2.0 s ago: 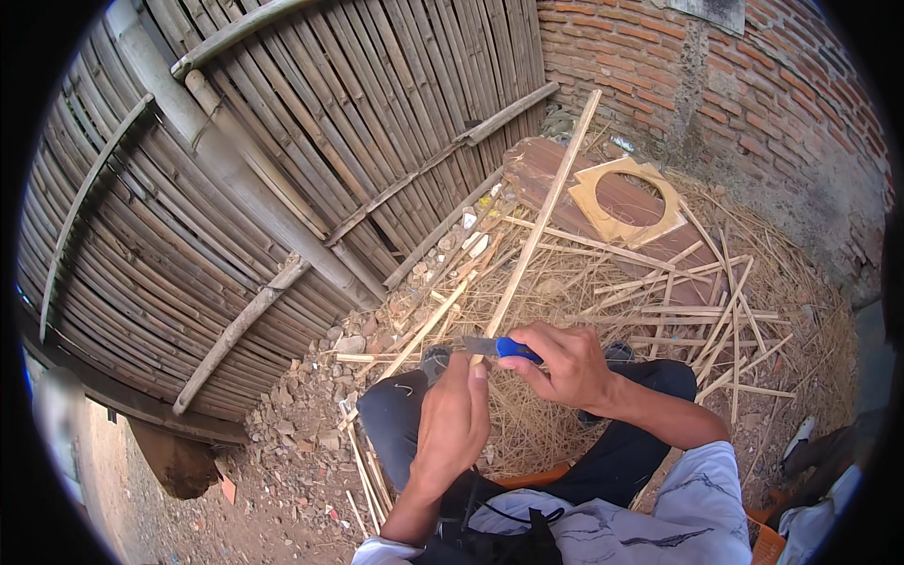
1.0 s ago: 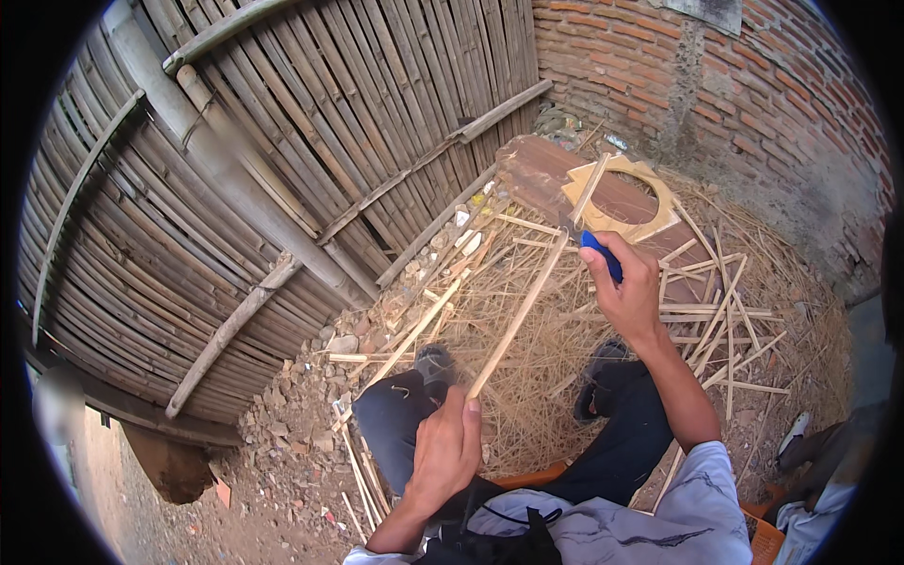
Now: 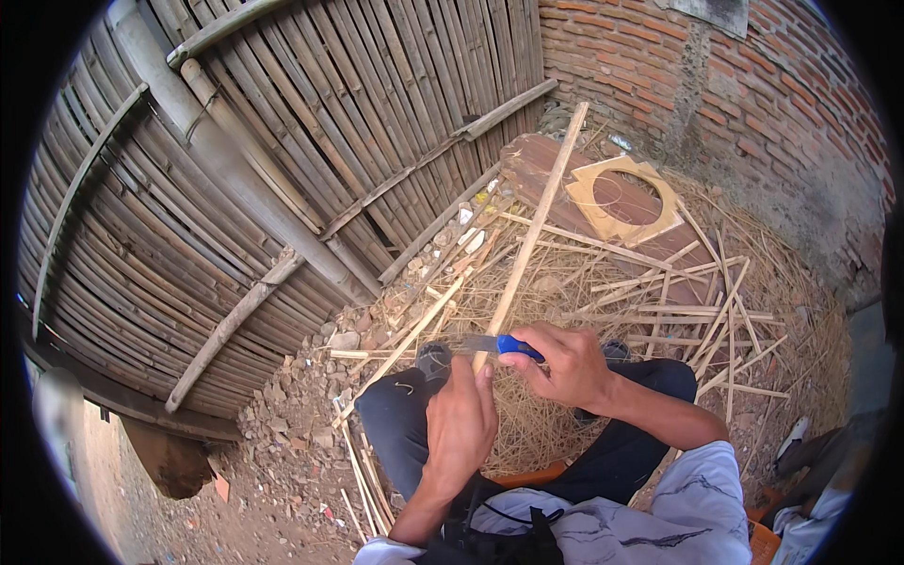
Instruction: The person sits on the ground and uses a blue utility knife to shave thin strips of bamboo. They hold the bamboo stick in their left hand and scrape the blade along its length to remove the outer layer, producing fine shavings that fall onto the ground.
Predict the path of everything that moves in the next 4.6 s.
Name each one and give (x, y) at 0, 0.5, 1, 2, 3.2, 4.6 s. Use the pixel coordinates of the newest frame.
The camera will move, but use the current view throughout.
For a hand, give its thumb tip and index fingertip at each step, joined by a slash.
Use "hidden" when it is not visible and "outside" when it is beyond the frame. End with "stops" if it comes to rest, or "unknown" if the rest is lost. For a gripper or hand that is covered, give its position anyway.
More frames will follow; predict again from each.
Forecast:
long bamboo strip: (531, 237) (535, 245) (521, 284) (520, 248) (533, 278) (490, 283)
blue utility knife: (506, 345) (511, 339) (572, 255) (496, 348) (579, 248) (588, 298)
left hand: (489, 370)/(473, 378) (484, 372)/(469, 380) (462, 403)/(451, 408) (484, 377)/(477, 382) (477, 399)/(472, 410) (442, 396)/(439, 395)
right hand: (503, 362)/(513, 340) (510, 353)/(519, 331) (564, 263)/(572, 251) (495, 368)/(504, 346) (571, 255)/(578, 248) (588, 304)/(583, 290)

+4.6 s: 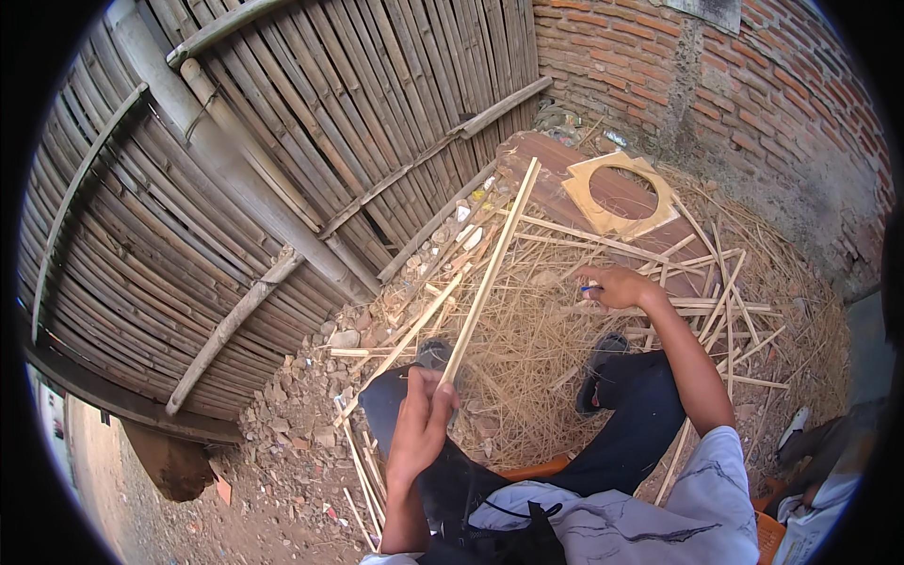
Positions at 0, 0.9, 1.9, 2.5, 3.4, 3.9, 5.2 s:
long bamboo strip: (492, 274) (518, 237) (529, 226) (530, 252) (527, 258) (526, 267) (527, 230)
blue utility knife: (588, 290) (505, 340) (505, 338) (555, 282) (553, 272) (555, 270) (503, 344)
left hand: (447, 387)/(443, 386) (471, 370)/(463, 364) (484, 363)/(470, 363) (474, 384)/(462, 387) (480, 394)/(462, 389) (474, 392)/(471, 382) (488, 366)/(490, 352)
right hand: (588, 296)/(583, 282) (504, 355)/(512, 331) (505, 355)/(514, 331) (547, 297)/(558, 280) (539, 293)/(552, 276) (555, 275)/(564, 262) (505, 358)/(511, 337)

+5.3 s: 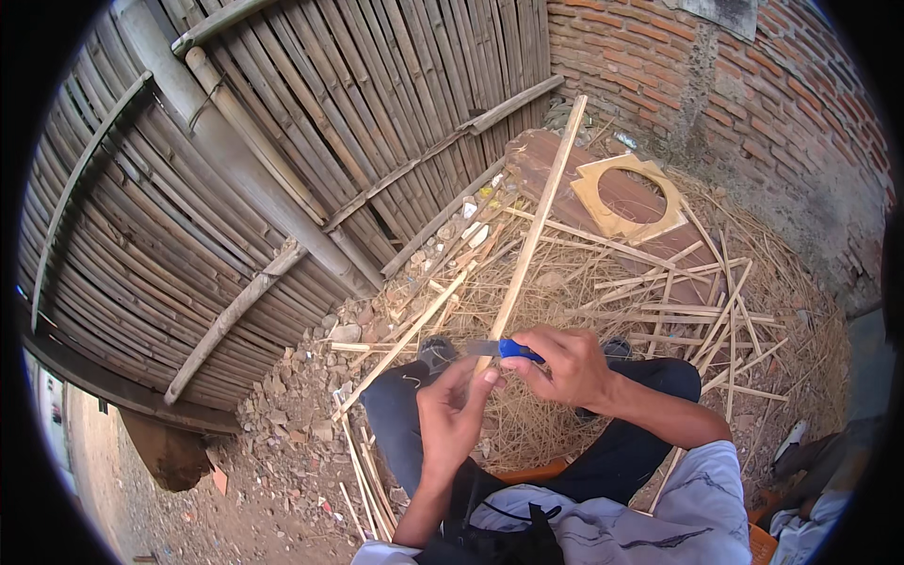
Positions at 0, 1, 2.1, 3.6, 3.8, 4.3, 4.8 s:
long bamboo strip: (534, 236) (533, 311) (529, 238) (507, 267) (520, 269) (516, 273) (509, 262)
blue utility knife: (507, 349) (636, 202) (509, 340) (571, 336) (570, 338) (566, 339) (582, 243)
left hand: (490, 372)/(491, 357) (461, 421)/(467, 408) (484, 371)/(485, 350) (452, 383)/(471, 383) (463, 384)/(480, 384) (462, 385)/(479, 385) (453, 381)/(479, 386)
right hand: (508, 363)/(515, 342) (628, 204)/(629, 205) (510, 358)/(517, 334) (577, 347)/(564, 327) (583, 346)/(557, 330) (594, 352)/(555, 332) (578, 257)/(585, 259)

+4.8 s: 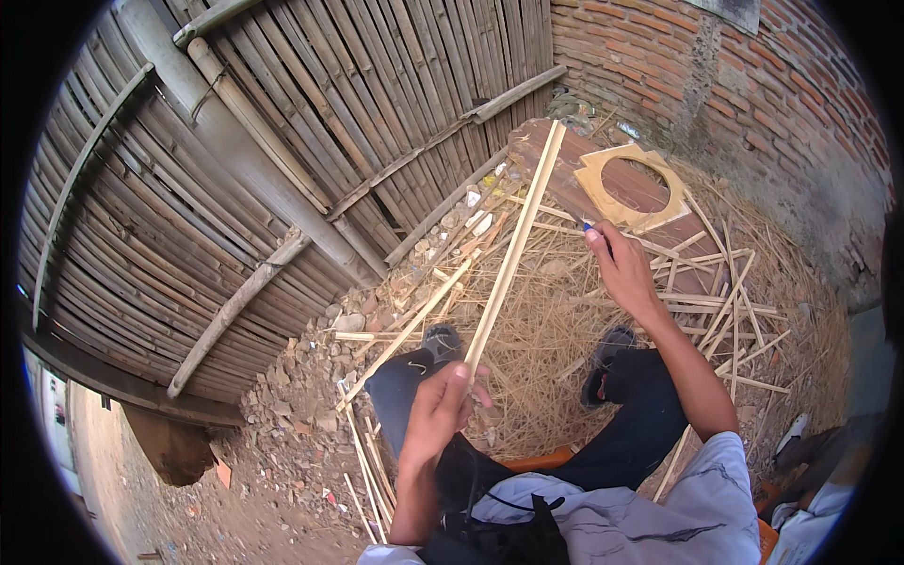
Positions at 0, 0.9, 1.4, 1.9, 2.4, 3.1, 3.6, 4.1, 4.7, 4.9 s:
long bamboo strip: (517, 246) (537, 221) (538, 239) (534, 263) (527, 298) (529, 237) (549, 216) (545, 215) (535, 254) (528, 271)
blue utility knife: (589, 229) (512, 339) (531, 307) (549, 278) (602, 201) (523, 322) (513, 343) (514, 337) (546, 281) (556, 260)
left hand: (462, 366)/(487, 372) (483, 354)/(507, 359) (480, 368)/(500, 375) (468, 384)/(487, 393) (456, 407)/(469, 418) (477, 372)/(486, 369) (488, 362)/(507, 370) (490, 357)/(509, 385) (474, 381)/(493, 375) (467, 393)/(485, 387)
right hand: (585, 242)/(592, 245) (515, 355)/(523, 332) (530, 325)/(541, 303) (547, 292)/(555, 273) (611, 195)/(616, 191) (522, 337)/(532, 312) (512, 361)/(520, 336) (515, 354)/(521, 328) (541, 297)/(553, 280) (551, 273)/(563, 258)

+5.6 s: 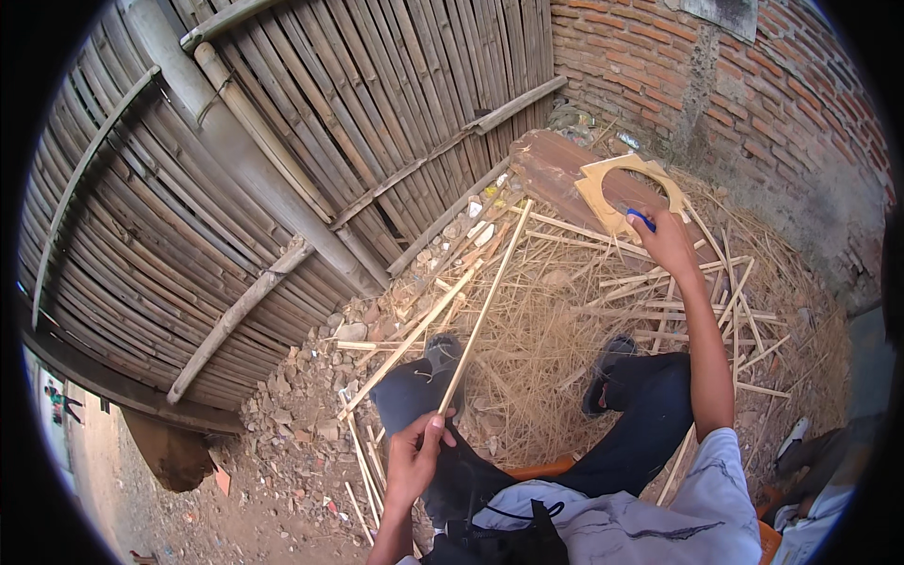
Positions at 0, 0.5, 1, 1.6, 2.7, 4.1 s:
long bamboo strip: (486, 307) (551, 259) (572, 246) (574, 249) (555, 295) (596, 271)
blue utility knife: (636, 215) (555, 345) (534, 366) (535, 365) (627, 215) (562, 364)
left hand: (439, 418)/(453, 413) (494, 389)/(500, 373) (511, 387)/(524, 386) (512, 387)/(523, 377) (478, 422)/(491, 408) (534, 396)/(528, 376)
right hand: (632, 215)/(642, 215) (553, 355)/(563, 333) (531, 381)/(541, 358) (531, 379)/(546, 357) (625, 219)/(631, 211) (555, 375)/(567, 355)

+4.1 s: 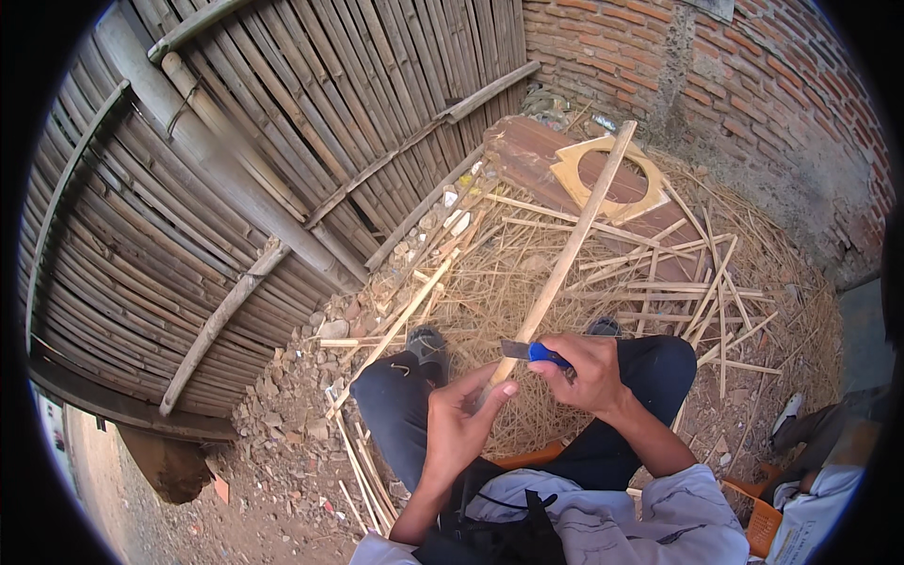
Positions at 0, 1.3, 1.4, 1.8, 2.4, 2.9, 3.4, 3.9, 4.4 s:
long bamboo strip: (568, 254) (566, 245) (566, 244) (564, 245) (530, 294) (492, 263) (528, 247) (540, 248) (538, 254)
blue utility knife: (537, 352) (535, 353) (525, 359) (534, 349) (646, 168) (606, 282) (557, 316) (510, 364) (515, 351)
left hand: (511, 386)/(504, 365) (502, 378)/(505, 362) (504, 379)/(506, 363) (499, 384)/(503, 366) (460, 417)/(465, 406) (439, 395)/(444, 386) (475, 386)/(475, 368) (498, 393)/(475, 371) (488, 394)/(478, 372)
right hand: (530, 363)/(542, 342) (526, 365)/(537, 347) (519, 372)/(529, 352) (524, 365)/(536, 344) (637, 172)/(641, 172) (603, 293)/(606, 279) (549, 327)/(558, 308) (505, 380)/(512, 356) (525, 345)/(535, 325)

